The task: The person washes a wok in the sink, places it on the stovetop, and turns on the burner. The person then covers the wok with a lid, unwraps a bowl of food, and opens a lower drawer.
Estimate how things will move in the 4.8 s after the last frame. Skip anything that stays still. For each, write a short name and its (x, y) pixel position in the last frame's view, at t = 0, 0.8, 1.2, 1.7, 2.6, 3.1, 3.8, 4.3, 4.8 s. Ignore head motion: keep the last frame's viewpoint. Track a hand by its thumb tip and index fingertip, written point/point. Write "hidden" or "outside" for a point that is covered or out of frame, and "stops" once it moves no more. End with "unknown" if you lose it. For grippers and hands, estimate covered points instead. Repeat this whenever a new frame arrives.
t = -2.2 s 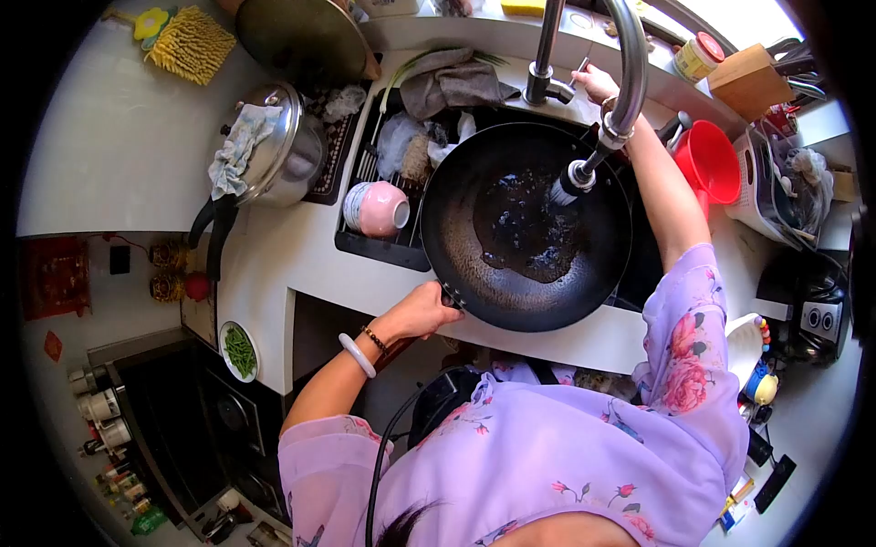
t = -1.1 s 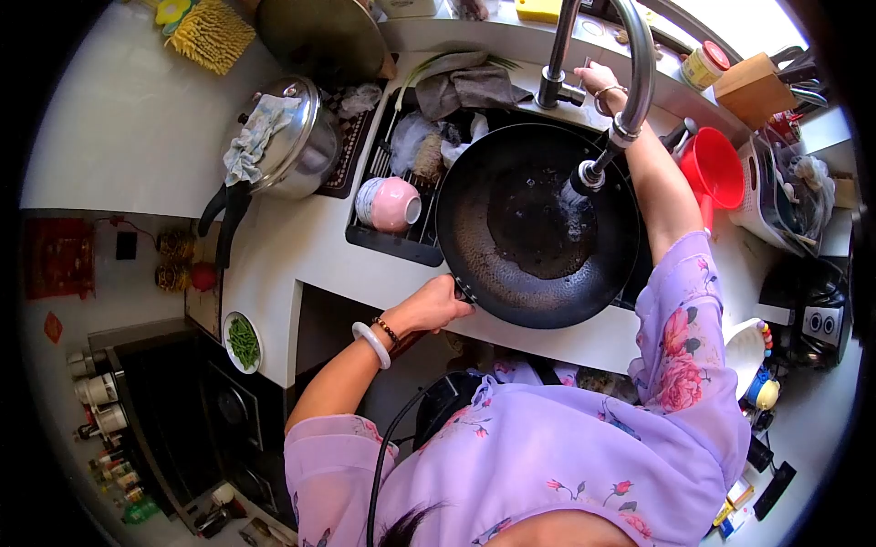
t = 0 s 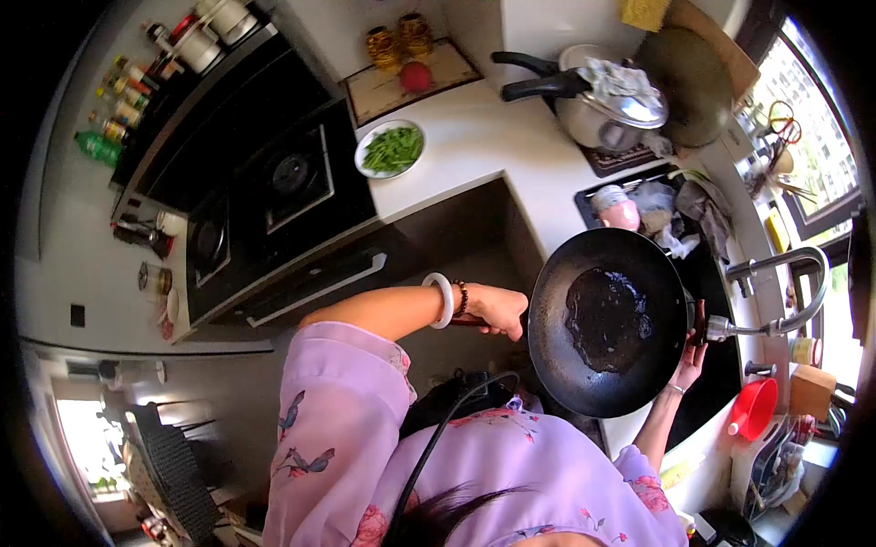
black wok with wooden handle: (608, 323) (296, 284) (216, 262) (189, 246) (197, 236) (190, 238) stops
left hand: (514, 338)/(504, 331) (246, 348)/(241, 347) (193, 322)/(190, 315) (167, 294)/(164, 287) (164, 275)/(165, 266) (161, 274)/(163, 265) (146, 308)/(144, 303) (217, 413)/(219, 413) (211, 401)/(213, 403)
right hand: (703, 346)/(696, 329) (371, 206)/(371, 204) (236, 190)/(240, 188) (211, 181)/(219, 178) (232, 181)/(239, 173) (217, 186)/(225, 182) (182, 276)/(185, 278) (236, 308)/(232, 313) (237, 306)/(233, 310)

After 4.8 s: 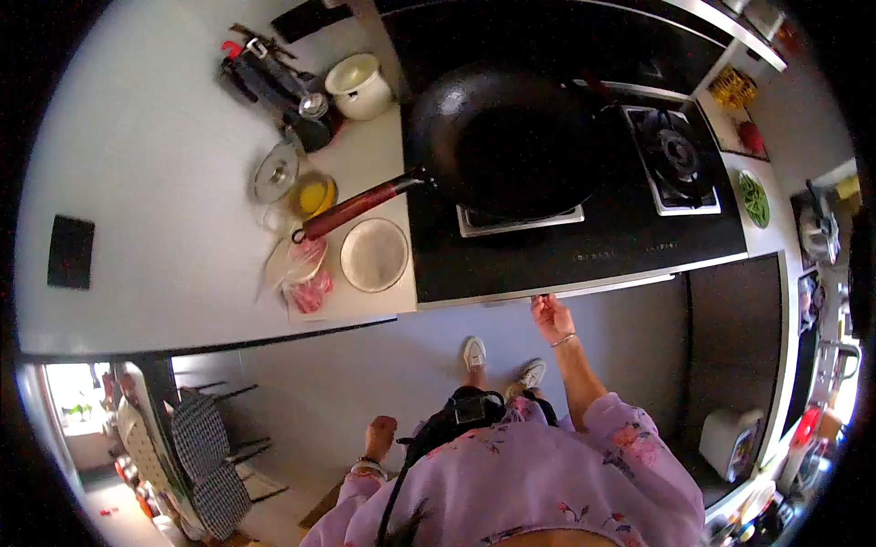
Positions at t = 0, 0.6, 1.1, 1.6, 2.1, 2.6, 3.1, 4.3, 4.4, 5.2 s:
left hand: (396, 423)/(394, 425) (378, 392)/(380, 395) (395, 411)/(395, 411) (419, 430)/(419, 429) (420, 432)/(421, 431) (408, 441)/(406, 440) (415, 453)/(414, 452) (428, 459)/(427, 459) (427, 460)/(426, 460) (437, 459)/(435, 458)

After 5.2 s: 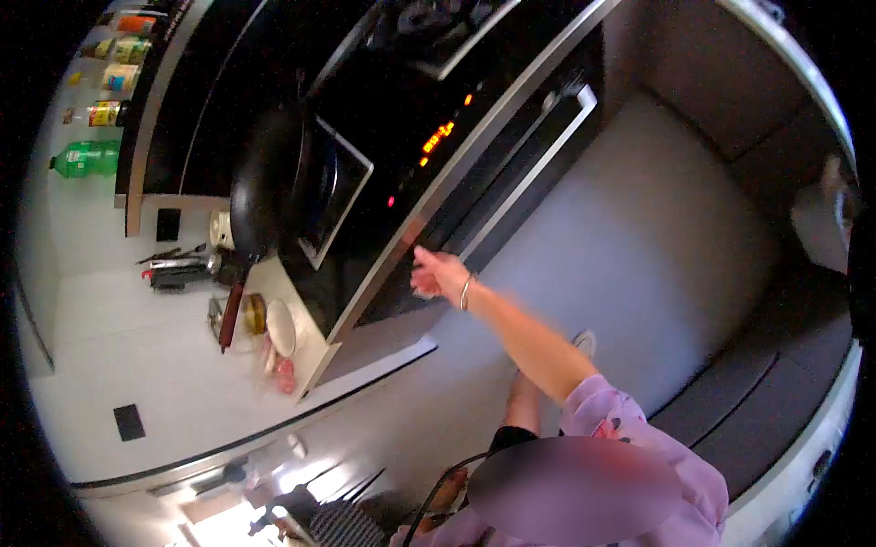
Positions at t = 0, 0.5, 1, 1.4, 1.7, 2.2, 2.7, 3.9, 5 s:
round glass lid: hidden hidden hidden hidden hidden hidden hidden (256, 134) (254, 187)
left hand: (463, 465)/(467, 464) (499, 375)/(501, 375) (559, 194)/(558, 202) (615, 115)/(614, 124) (661, 62)/(660, 71) (677, 67)/(678, 76) (702, 179)/(700, 183) (669, 389)/(675, 380) (575, 389)/(576, 386)
right hand: (417, 248)/(417, 261) (638, 181)/(634, 187) unknown

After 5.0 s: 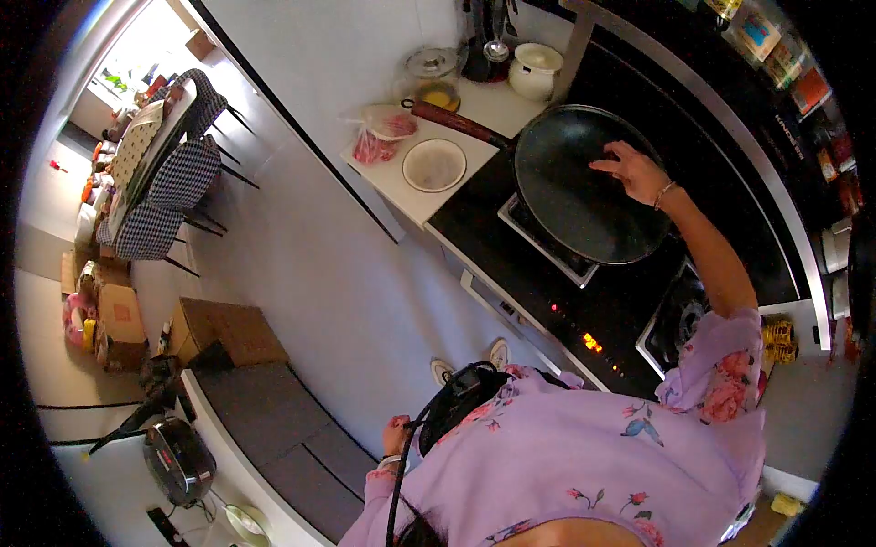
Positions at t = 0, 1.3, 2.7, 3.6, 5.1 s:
white bowl of food: (434, 165) (434, 165) (433, 166) (524, 356) outside
clear plastic wrap: (434, 165) (434, 165) (433, 166) (527, 355) outside
left hand: (408, 421)/(409, 420) (367, 361)/(368, 359) (406, 164)/(406, 167) (507, 336)/(505, 337) (657, 542)/(657, 541)
right hand: (620, 173)/(594, 165) (618, 176)/(596, 163) (459, 174)/(459, 172) (544, 383)/(541, 376) outside

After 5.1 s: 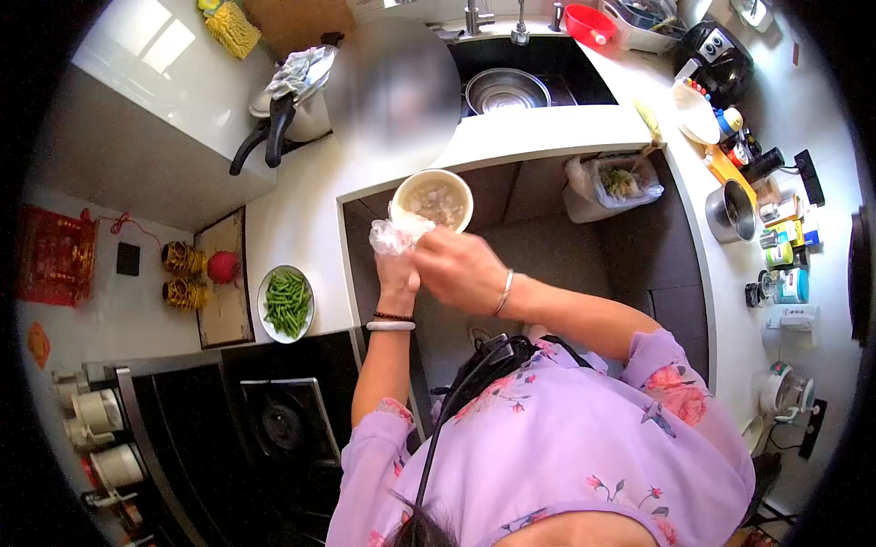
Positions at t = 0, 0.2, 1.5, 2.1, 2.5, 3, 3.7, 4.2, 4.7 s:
white bowl of food: (434, 205) (417, 186) (351, 148) stops
clear plastic wrap: (394, 235) (387, 216) (304, 161) (426, 120) (534, 114) (581, 121) (494, 128) (395, 66) hidden
left hand: (412, 228)/(413, 219) (391, 207)/(388, 201) (291, 170)/(303, 160) (423, 124)/(432, 115) (518, 111)/(531, 114) (571, 124)/(573, 122) (490, 133)/(491, 133) (391, 77)/(391, 71) (378, 98)/(369, 91)
right hand: (430, 272)/(417, 256) (453, 177)/(455, 172) (371, 148)/(374, 153) (437, 128)/(432, 127) (551, 122)/(553, 118) (573, 132)/(568, 123) (662, 195)/(659, 192) (632, 191)/(630, 188) (635, 178)/(634, 176)

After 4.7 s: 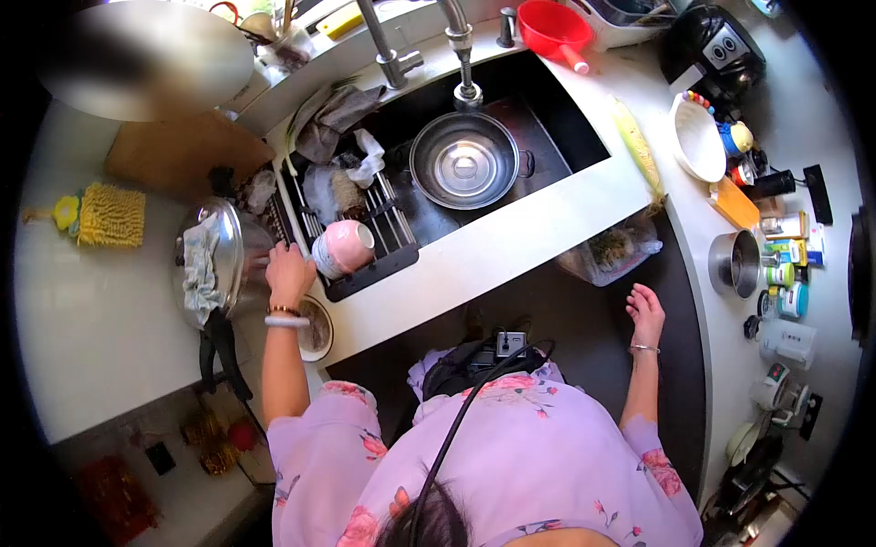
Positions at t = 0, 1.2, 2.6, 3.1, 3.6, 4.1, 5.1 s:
steel pot with meat: (735, 264) (735, 262) (750, 287) (744, 290) (743, 283) stops
left hand: (310, 262)/(295, 250) (671, 324)/(672, 320) (686, 275)/(686, 274) (687, 273)/(687, 273) (686, 276)/(685, 276) (690, 326)/(688, 325) (670, 427)/(668, 424)
right hand: (637, 292)/(635, 284) (752, 297)/(746, 298) (766, 314)/(760, 322) (759, 317)/(752, 323) (754, 310)/(748, 311) (717, 385)/(710, 383) (700, 430)/(699, 425)

